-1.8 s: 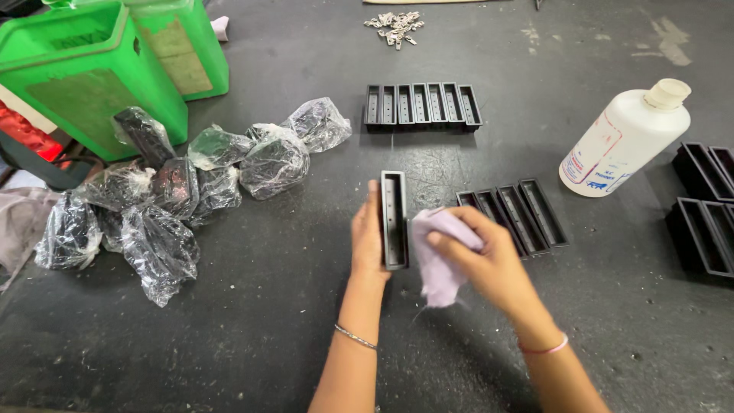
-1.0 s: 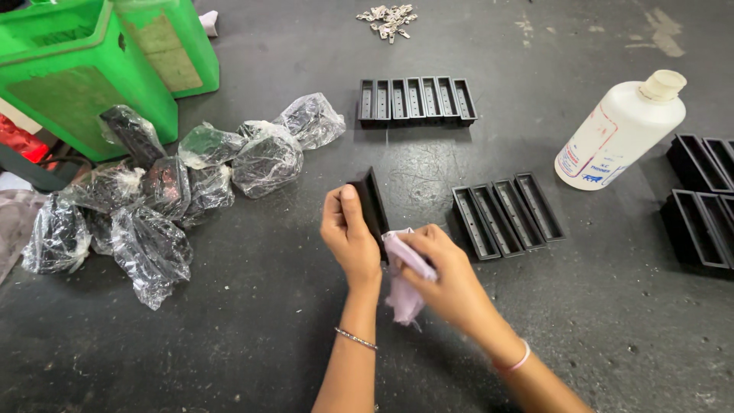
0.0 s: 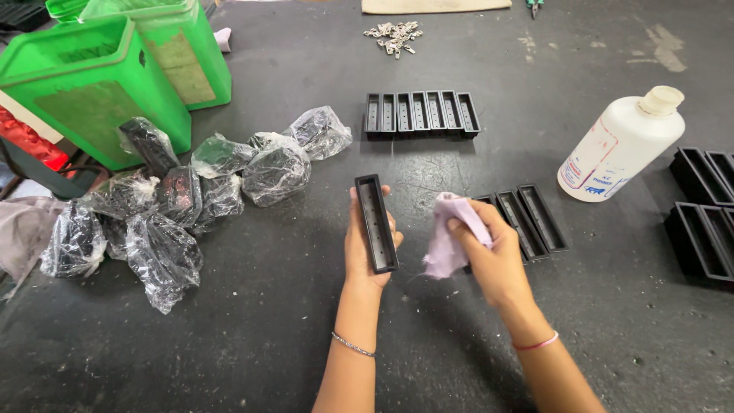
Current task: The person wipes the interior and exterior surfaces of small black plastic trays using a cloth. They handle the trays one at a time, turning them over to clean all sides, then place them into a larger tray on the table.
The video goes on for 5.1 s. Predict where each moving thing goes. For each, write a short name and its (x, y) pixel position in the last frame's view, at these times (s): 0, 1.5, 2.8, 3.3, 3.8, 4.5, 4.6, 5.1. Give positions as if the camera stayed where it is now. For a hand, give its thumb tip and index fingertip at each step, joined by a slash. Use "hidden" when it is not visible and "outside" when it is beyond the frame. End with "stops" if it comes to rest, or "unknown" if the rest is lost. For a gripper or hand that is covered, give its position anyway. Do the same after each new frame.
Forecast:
small black plastic tray: (375, 224) (428, 246) (407, 240) (373, 224) (370, 223) (373, 222) (374, 222) (401, 234)
light purple cloth: (451, 234) (462, 225) (451, 225) (403, 289) (452, 235) (452, 231) stops
left hand: (348, 193)/(385, 190) (425, 209)/(432, 208) (399, 203)/(417, 213) (355, 193)/(384, 191) (351, 194)/(379, 190) (355, 196)/(373, 202) (365, 197)/(374, 207) (391, 203)/(408, 190)
right hand: (453, 223)/(452, 203) (461, 219)/(468, 188) (456, 239)/(446, 201) (416, 298)/(385, 279) (454, 222)/(446, 201) (465, 215)/(443, 206) (473, 211)/(447, 205) (455, 214)/(454, 195)

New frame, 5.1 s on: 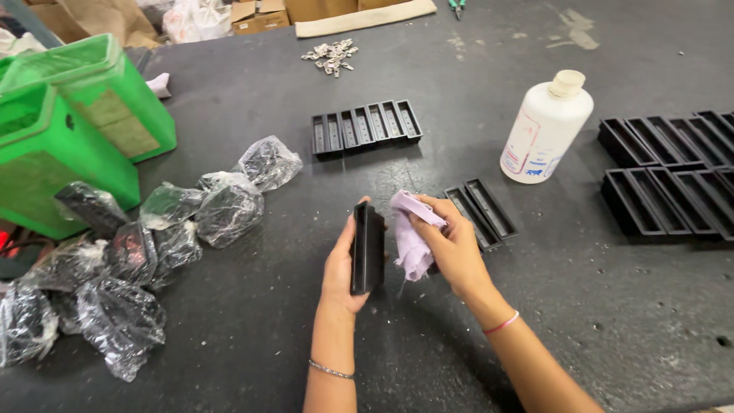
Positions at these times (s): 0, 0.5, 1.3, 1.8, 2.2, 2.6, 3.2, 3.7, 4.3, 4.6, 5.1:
small black plastic tray: (367, 248) (382, 253) (332, 242) (393, 251) (311, 242) (331, 241) (333, 240) (343, 240) (327, 240) (333, 240) (340, 235)
light purple cloth: (414, 233) (402, 234) (377, 259) (417, 233) (365, 297) (406, 247) (409, 241) (409, 241) (373, 290) (397, 252) (405, 247)
left hand: (350, 219)/(366, 203) (370, 220)/(387, 201) (304, 216)/(314, 195) (374, 219)/(387, 199) (278, 228)/(284, 208) (303, 219)/(325, 214) (298, 219)/(330, 211) (323, 216)/(337, 211) (306, 218)/(325, 207) (314, 219)/(331, 210) (309, 224)/(326, 209)
right hand: (414, 217)/(410, 199) (401, 240)/(399, 206) (379, 272)/(363, 243) (415, 237)/(409, 205) (374, 310)/(349, 294) (403, 252)/(390, 225) (408, 245)/(396, 218) (405, 244)/(395, 217) (378, 306)/(359, 289) (398, 263)/(383, 239) (402, 254)/(391, 230)

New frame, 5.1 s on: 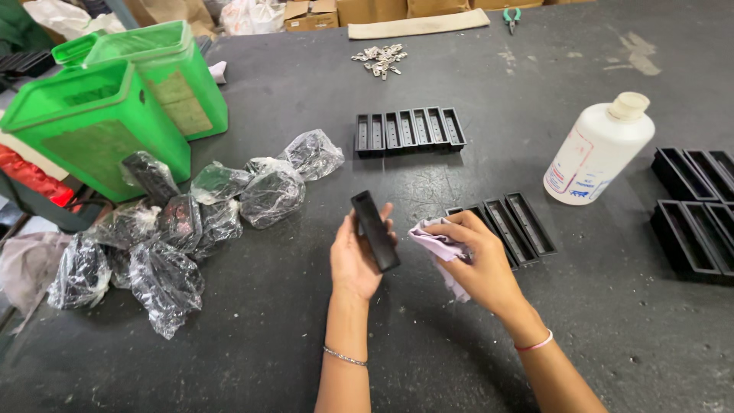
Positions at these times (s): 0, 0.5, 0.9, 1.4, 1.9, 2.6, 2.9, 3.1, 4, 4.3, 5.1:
small black plastic tray: (375, 232) (384, 235) (407, 237) (425, 240) (342, 226) (354, 231) (375, 232) (402, 238) (372, 235) (390, 242) (394, 245)
light purple cloth: (442, 250) (455, 242) (455, 236) (439, 234) (416, 274) (441, 251) (440, 248) (442, 244) (428, 281) (455, 241) (407, 281)
left hand: (347, 217)/(364, 204) (365, 211)/(382, 212) (381, 212)/(405, 208) (413, 226)/(420, 208) (297, 221)/(319, 196) (302, 222)/(336, 202) (328, 219)/(357, 201) (365, 216)/(388, 206) (338, 213)/(355, 204) (367, 213)/(381, 206) (378, 217)/(395, 213)
right hand: (438, 256)/(429, 231) (450, 240)/(444, 217) (459, 234)/(457, 204) (441, 257)/(438, 210) (418, 279)/(407, 252) (440, 257)/(435, 222) (441, 254)/(435, 218) (442, 253)/(439, 213) (440, 291)/(413, 278) (459, 252)/(441, 223) (408, 296)/(392, 276)

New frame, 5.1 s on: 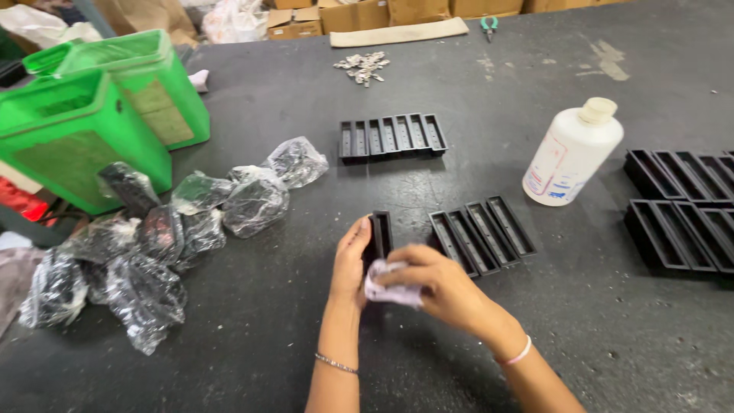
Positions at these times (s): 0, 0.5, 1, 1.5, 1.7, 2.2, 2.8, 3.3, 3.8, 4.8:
small black plastic tray: (380, 249) (371, 255) (388, 259) (391, 259) (392, 264) (348, 238) (350, 230) (344, 218) (414, 185) (451, 135)
light purple cloth: (392, 285) (427, 267) (426, 242) (441, 233) (408, 248) (425, 262) (522, 199) (529, 216) (538, 214) (548, 207)
left hand: (364, 222)/(380, 218) (353, 221)/(367, 213) (373, 223)/(391, 217) (376, 223)/(393, 216) (373, 224)/(391, 219) (318, 221)/(332, 216) (325, 220)/(324, 202) (331, 238)/(313, 212) (408, 195)/(404, 185) (476, 149)/(459, 142)
right hand: (394, 299)/(377, 280) (437, 273)/(410, 245) (433, 252)/(422, 216) (450, 250)/(437, 210) (429, 264)/(400, 236) (443, 278)/(408, 255) (525, 193)/(526, 170) (542, 233)/(529, 197) (548, 229)/(544, 195) (556, 228)/(554, 192)

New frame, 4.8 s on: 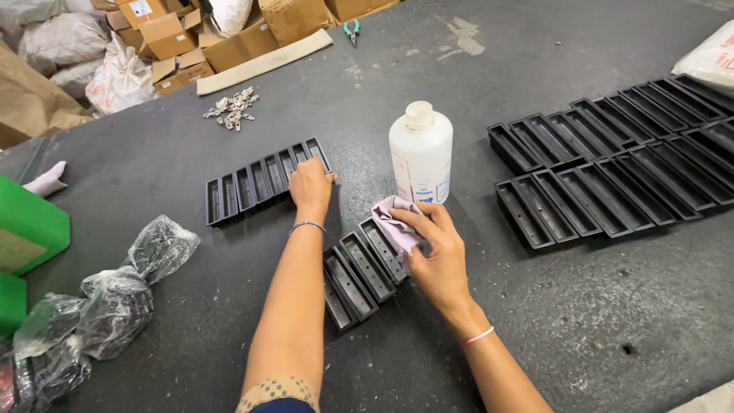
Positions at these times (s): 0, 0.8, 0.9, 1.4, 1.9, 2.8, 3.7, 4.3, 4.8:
small black plastic tray: (334, 301) (329, 296) (314, 298) (251, 303) (286, 344) (267, 368) (227, 357) (257, 339) (270, 326)
light purple cloth: (397, 225) (419, 226) (414, 231) (389, 252) (382, 271) (350, 325) (302, 262) (328, 269) (332, 260)
left hand: (342, 168)/(322, 168) (328, 290)/(321, 299) (315, 287)/(309, 295) (247, 276)/(279, 265) (301, 298)/(334, 274) (280, 329)/(321, 297) (249, 303)/(279, 261) (269, 288)/(300, 270) (275, 283)/(297, 273)
right hand: (414, 243)/(395, 209) (420, 221)/(425, 199) (413, 223)/(416, 201) (392, 248)/(381, 239) (382, 259)/(365, 260) (340, 319)/(334, 274) (304, 266)/(309, 257) (328, 262)/(333, 254) (323, 260)/(330, 231)

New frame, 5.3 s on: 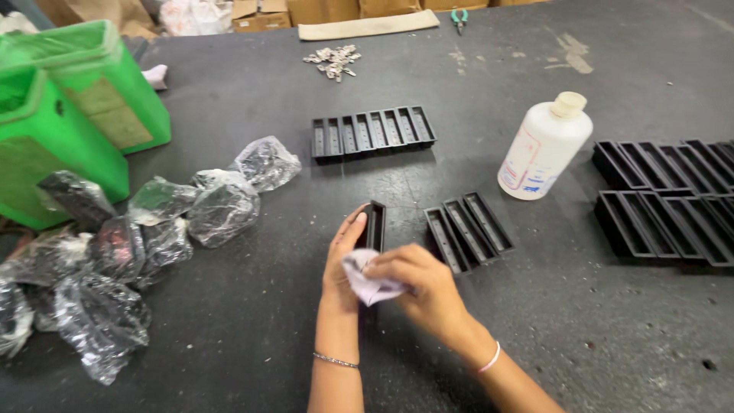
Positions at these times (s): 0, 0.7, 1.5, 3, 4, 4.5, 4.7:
small black plastic tray: (373, 239) (344, 233) (382, 251) (420, 237) (361, 223) (327, 230) (332, 230)
light purple cloth: (373, 276) (378, 310) (402, 244) (441, 229) (377, 275) (411, 273) (412, 264)
left hand: (365, 218)/(372, 208) (324, 208)/(339, 204) (374, 213)/(389, 205) (413, 220)/(416, 199) (329, 213)/(346, 193) (291, 212)/(303, 194) (294, 212)/(308, 197)
right hand: (392, 287)/(371, 273) (402, 309)/(373, 304) (424, 257)/(406, 236) (433, 228)/(443, 197) (392, 297)/(372, 252) (420, 272)/(399, 242) (414, 262)/(405, 231)

